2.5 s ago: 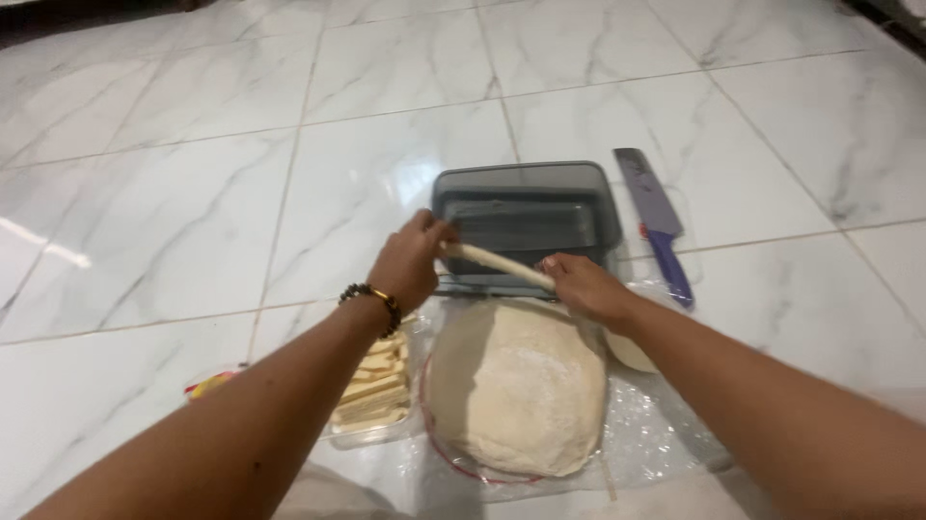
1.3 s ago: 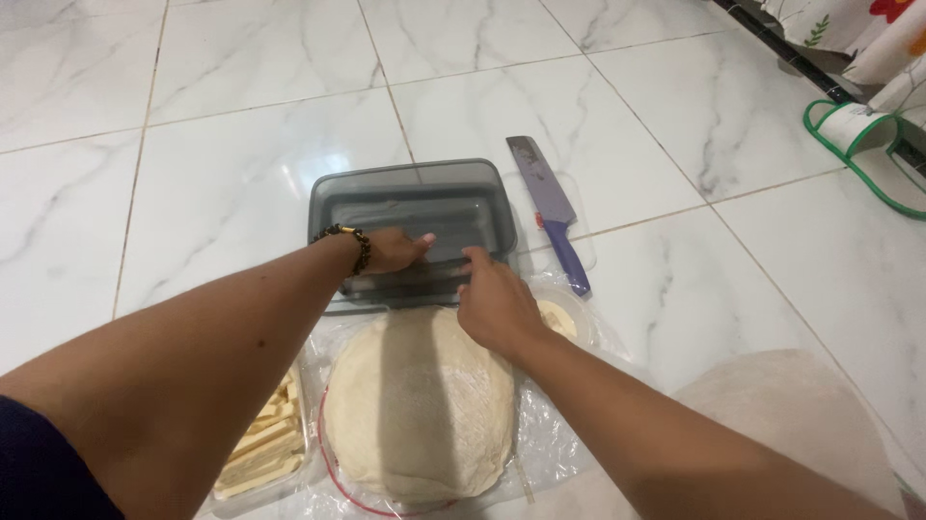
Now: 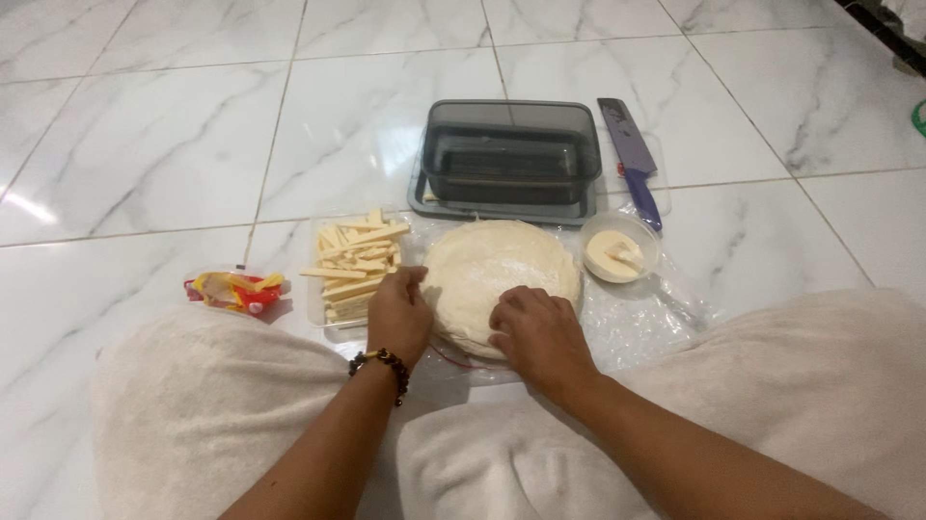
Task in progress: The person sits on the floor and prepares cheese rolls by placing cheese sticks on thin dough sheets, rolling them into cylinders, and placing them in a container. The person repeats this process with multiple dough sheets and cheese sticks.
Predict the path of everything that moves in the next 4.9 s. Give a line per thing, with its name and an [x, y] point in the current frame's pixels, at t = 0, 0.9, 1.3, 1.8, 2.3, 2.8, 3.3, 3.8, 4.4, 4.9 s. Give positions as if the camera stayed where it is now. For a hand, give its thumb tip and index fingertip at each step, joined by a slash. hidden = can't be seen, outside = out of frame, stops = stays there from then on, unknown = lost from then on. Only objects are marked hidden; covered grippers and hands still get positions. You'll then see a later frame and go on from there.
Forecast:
thin round dough sheet: [502, 282] [502, 282] [498, 288] [498, 287] [498, 284] [497, 269] [498, 270] [470, 294] [498, 247] [505, 286]
left hand: [415, 285]/[422, 273] [450, 327]/[460, 324] [457, 323]/[459, 326] [489, 293]/[486, 284] [511, 266]/[500, 276] [482, 285]/[488, 294] [470, 295]/[443, 243] [430, 290]/[418, 274] [453, 222]/[429, 204] [465, 269]/[438, 255]
right hand: [496, 343]/[498, 329] [529, 308]/[556, 274] [533, 307]/[535, 310] [546, 295]/[562, 271] [539, 286]/[541, 282] [524, 299]/[530, 276] [539, 279]/[538, 267] [519, 312]/[509, 288] [528, 250]/[520, 249] [552, 293]/[561, 275]

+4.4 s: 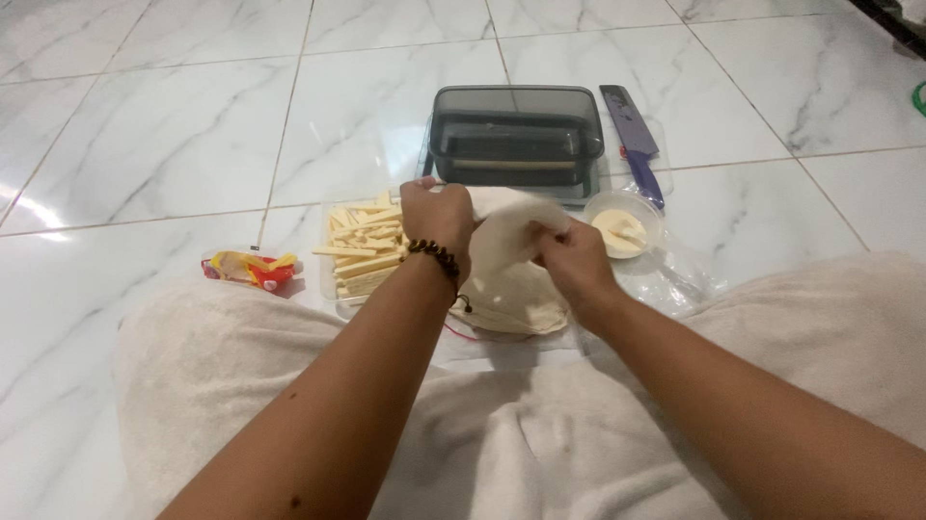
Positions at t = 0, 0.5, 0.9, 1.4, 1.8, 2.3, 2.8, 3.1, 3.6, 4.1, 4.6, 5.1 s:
thin round dough sheet: [503, 221] [510, 264] [511, 264] [520, 254] [517, 203] [510, 254] stops
pale yellow cheese stick: hidden hidden hidden hidden hidden hidden hidden hidden hidden [441, 236] [481, 258] [485, 277]
left hand: [459, 198]/[436, 183] [471, 248]/[444, 236] [448, 269]/[421, 258] [483, 263]/[476, 275] [460, 181]/[452, 181] [463, 277]/[452, 242] [373, 262]/[376, 242] [341, 259]/[347, 252] [344, 266]/[345, 266] [426, 230]/[426, 223] [405, 242]/[406, 231] [348, 233]/[357, 226]
right hand: [532, 226]/[524, 227] [556, 271]/[565, 255] [556, 257]/[575, 228] [564, 242]/[562, 222] [577, 206]/[575, 182] [569, 281]/[593, 245] [514, 265]/[507, 249] [486, 282]/[485, 274] [486, 284]/[487, 278] [465, 237]/[465, 234] [493, 257]/[497, 253] [499, 281]/[498, 276]

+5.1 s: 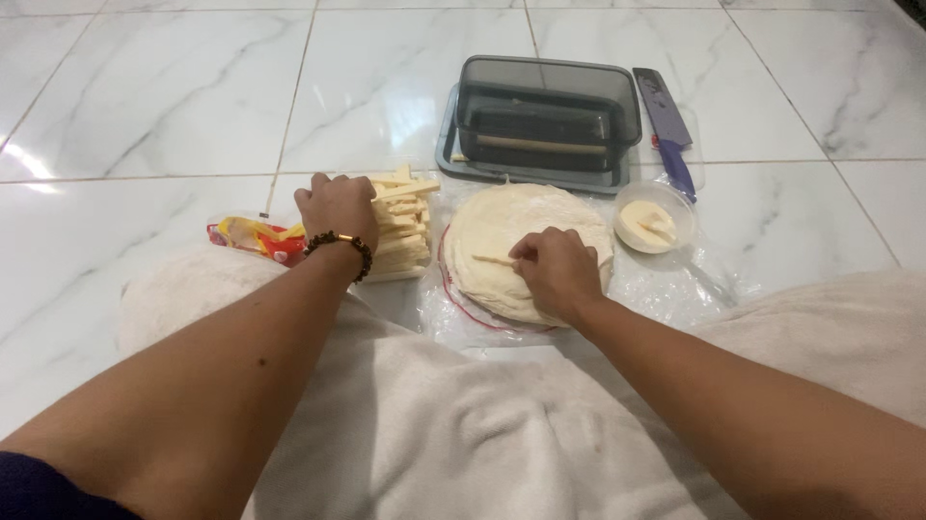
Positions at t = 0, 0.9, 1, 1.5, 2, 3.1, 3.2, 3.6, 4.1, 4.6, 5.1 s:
pale yellow cheese stick: [502, 260] [499, 266] [498, 266] [495, 266] [499, 269] [523, 269] [524, 269] [527, 269] hidden hidden hidden
left hand: [361, 205]/[370, 199] [368, 190]/[388, 165] [374, 186]/[397, 171] [317, 194]/[324, 191] [355, 220]/[341, 207] [494, 267]/[501, 264] [498, 268]/[501, 266] [501, 264]/[502, 264] [505, 266]/[505, 266] [540, 275]/[544, 259] [537, 290]/[544, 266]
right hand: [517, 266]/[516, 260] [512, 265]/[514, 267] [512, 263]/[512, 265] [512, 263]/[512, 267] [515, 270]/[514, 272] [549, 274]/[548, 267] [552, 274]/[551, 268] [556, 272]/[553, 269] [556, 274]/[555, 268] [578, 276]/[570, 249] [572, 285]/[575, 269]

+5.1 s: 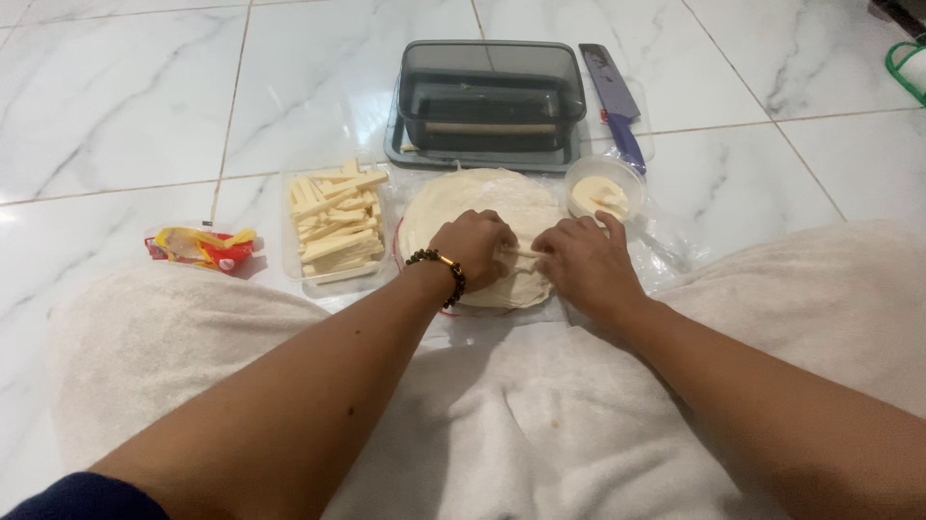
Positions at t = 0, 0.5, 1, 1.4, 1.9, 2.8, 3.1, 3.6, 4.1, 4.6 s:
left hand: [505, 275]/[510, 250] [506, 283]/[505, 250] [486, 254]/[490, 242] [481, 251]/[486, 251] [481, 249]/[484, 246] [468, 258]/[474, 248] [484, 281]/[479, 256] [469, 247]/[473, 246] [464, 244]/[460, 238] [470, 246]/[471, 249]
right hand: [537, 267]/[538, 251] [529, 252]/[530, 250] [528, 258]/[531, 255] [528, 260]/[529, 258] [513, 289]/[516, 265] [523, 265]/[522, 256] [518, 273]/[517, 267] [518, 252]/[520, 255] [528, 248]/[525, 247] [522, 253]/[521, 261]

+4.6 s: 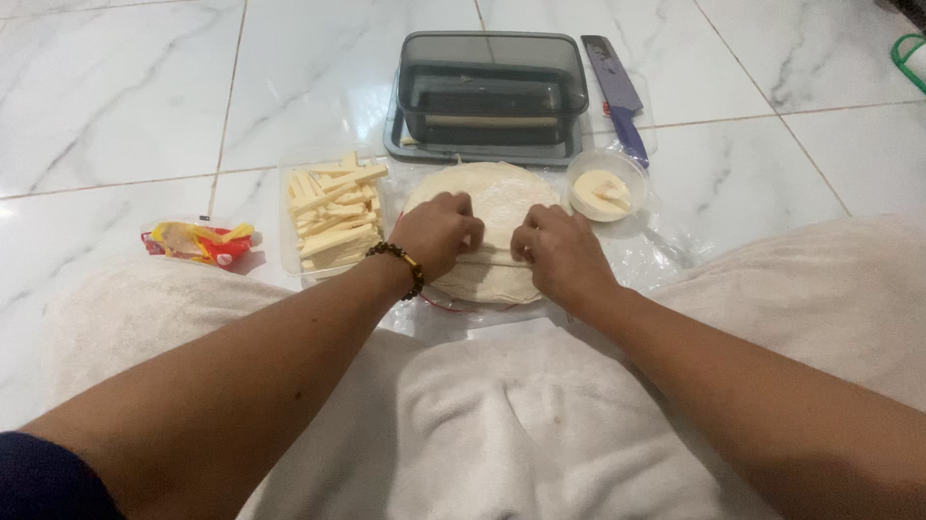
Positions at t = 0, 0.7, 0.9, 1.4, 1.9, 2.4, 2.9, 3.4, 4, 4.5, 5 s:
left hand: [470, 242]/[471, 246] [496, 262]/[493, 259] [493, 262]/[489, 263] [484, 269]/[490, 252] [438, 264]/[436, 252] [444, 251]/[438, 250] [449, 256]/[470, 255] [470, 273]/[478, 258] [470, 277]/[471, 261] [465, 260]/[465, 260] [467, 261]/[474, 251]
right hand: [522, 250]/[521, 257] [540, 261]/[540, 243] [542, 264]/[548, 247] [533, 258]/[533, 253] [524, 263]/[531, 250] [524, 258]/[532, 256] [526, 253]/[524, 250] [515, 279]/[519, 266] [511, 284]/[518, 269] [514, 265]/[520, 267] [516, 265]/[518, 265]

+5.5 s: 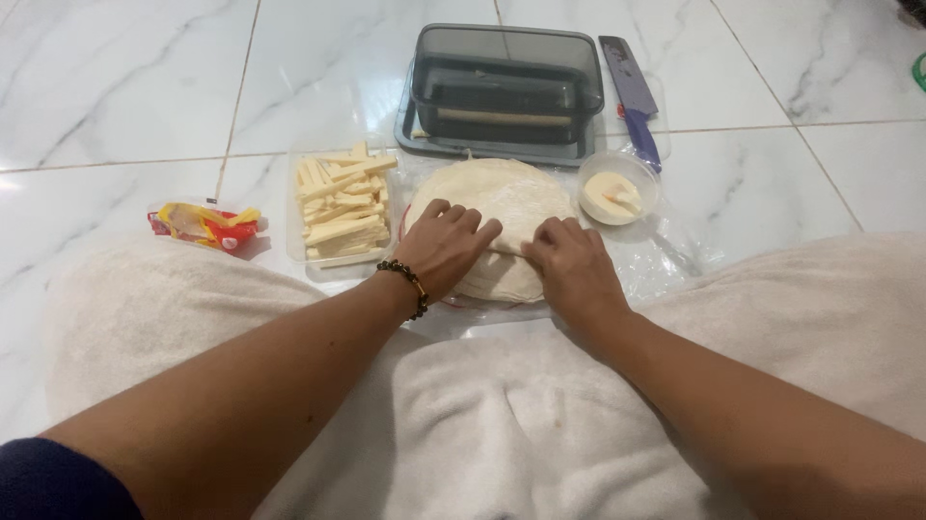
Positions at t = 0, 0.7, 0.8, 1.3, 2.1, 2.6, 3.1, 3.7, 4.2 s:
thin round dough sheet: [495, 211] [495, 206] [498, 201] [502, 195] [504, 182] [499, 189] [495, 212] [497, 204] [489, 192]
left hand: [474, 244]/[488, 228] [471, 237]/[480, 233] [476, 233]/[480, 232] [474, 219]/[472, 219] [469, 197]/[481, 190] [462, 210]/[475, 207] [462, 242]/[472, 238] [462, 222]/[469, 219] [521, 270]/[502, 214]
right hand: [530, 260]/[524, 252] [526, 245]/[528, 247] [532, 241]/[528, 243] [538, 228]/[526, 225] [527, 205]/[520, 199] [525, 219]/[518, 216] [526, 249]/[510, 238] [523, 238]/[511, 226] [523, 225]/[513, 216]

